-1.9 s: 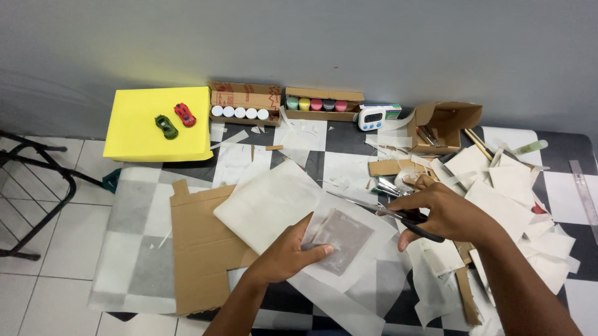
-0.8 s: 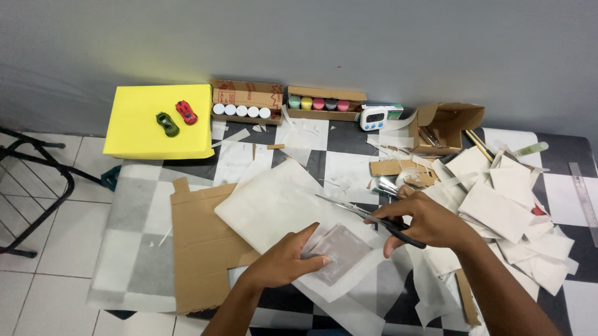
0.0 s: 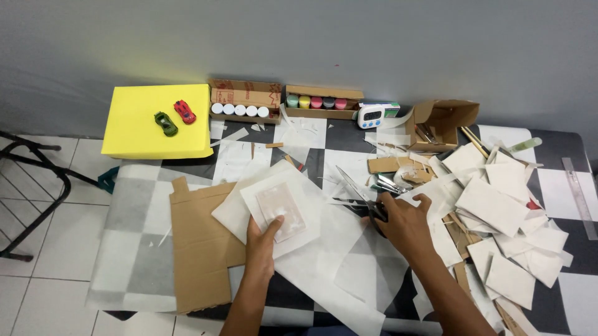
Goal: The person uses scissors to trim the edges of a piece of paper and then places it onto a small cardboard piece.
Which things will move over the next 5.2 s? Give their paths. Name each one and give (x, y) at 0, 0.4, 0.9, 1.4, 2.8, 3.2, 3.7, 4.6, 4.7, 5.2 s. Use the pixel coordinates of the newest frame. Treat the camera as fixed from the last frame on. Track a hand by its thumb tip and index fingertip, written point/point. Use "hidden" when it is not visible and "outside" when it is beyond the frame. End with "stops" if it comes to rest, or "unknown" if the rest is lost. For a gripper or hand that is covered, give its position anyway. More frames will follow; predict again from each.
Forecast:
black-handled scissors: (366, 203) (348, 186) (335, 181) (333, 178) (335, 182) (335, 182) (335, 182) (342, 170) (340, 164) (340, 164)
small square of translucent white paper: (279, 210) (257, 206) (241, 207) (239, 208) (219, 240) (248, 227) (290, 226) stops
small cardboard piece with blue marks: (280, 212) (257, 205) (241, 207) (240, 208) (223, 242) (253, 229) (290, 226) stops
large folded white paper sheet: (304, 243) (304, 243) (304, 243) (304, 243) (282, 206) (262, 213) stops
left hand: (281, 215)/(269, 201) (263, 205)/(241, 195) (249, 206)/(226, 201) (246, 211)/(227, 204) (234, 246)/(196, 227) (255, 240)/(238, 222) (288, 234)/(275, 227) (292, 230)/(285, 220) (291, 231)/(270, 219) (289, 230)/(283, 223)
right hand: (366, 217)/(381, 205) (354, 198)/(357, 183) (339, 194)/(341, 182) (335, 188)/(335, 178) (319, 254)/(315, 239) (337, 247)/(339, 230) (392, 250)/(399, 236) (351, 182)/(350, 171) (353, 184)/(348, 173) (335, 228)/(340, 194)

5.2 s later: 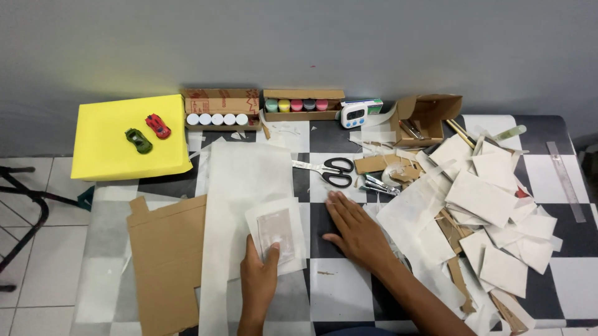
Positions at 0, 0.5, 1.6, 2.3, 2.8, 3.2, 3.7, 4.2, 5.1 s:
small square of translucent white paper: (276, 236) (279, 233) (330, 229) (331, 229) (330, 223) (322, 229) (328, 233) (334, 233) (337, 239)
small cardboard piece with blue marks: (276, 236) (281, 233) (345, 228) (341, 228) (339, 229) (323, 228) (331, 232) (335, 232) (337, 233)
translucent white paper offcut: (414, 216) (433, 224) (420, 218) stops
left hand: (276, 243)/(270, 235) (281, 238)/(271, 225) (309, 227)/(322, 221) (316, 222)/(314, 232) (312, 219)/(302, 215) (320, 233)/(319, 220) (322, 233)/(323, 218) (331, 230)/(330, 217) (318, 253)/(333, 238)
right hand: (324, 236)/(327, 200) (351, 247)/(352, 225) (351, 239)/(356, 241) (355, 233)/(345, 218) (345, 237)/(343, 223) (321, 270)/(328, 240) (345, 241)/(350, 225) (348, 239)/(352, 225) (345, 246)/(348, 228)

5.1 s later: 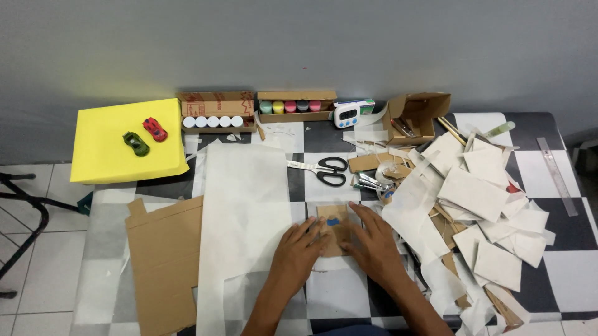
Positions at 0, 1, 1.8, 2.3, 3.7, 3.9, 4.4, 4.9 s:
left hand: (315, 251)/(329, 235) (322, 252)/(332, 236) (323, 252)/(329, 240) (324, 254)/(332, 227) (327, 252)/(339, 226) stops
right hand: (342, 243)/(344, 225) (340, 260)/(336, 230) (351, 243)/(343, 218) (351, 244)/(343, 217) (348, 238)/(344, 219) (345, 228)/(342, 211) stops

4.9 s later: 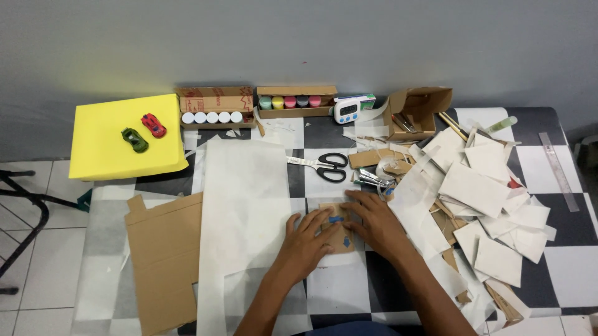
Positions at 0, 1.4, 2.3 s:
right hand: (345, 224)/(342, 206) (346, 257)/(349, 227) (400, 188)/(395, 168)

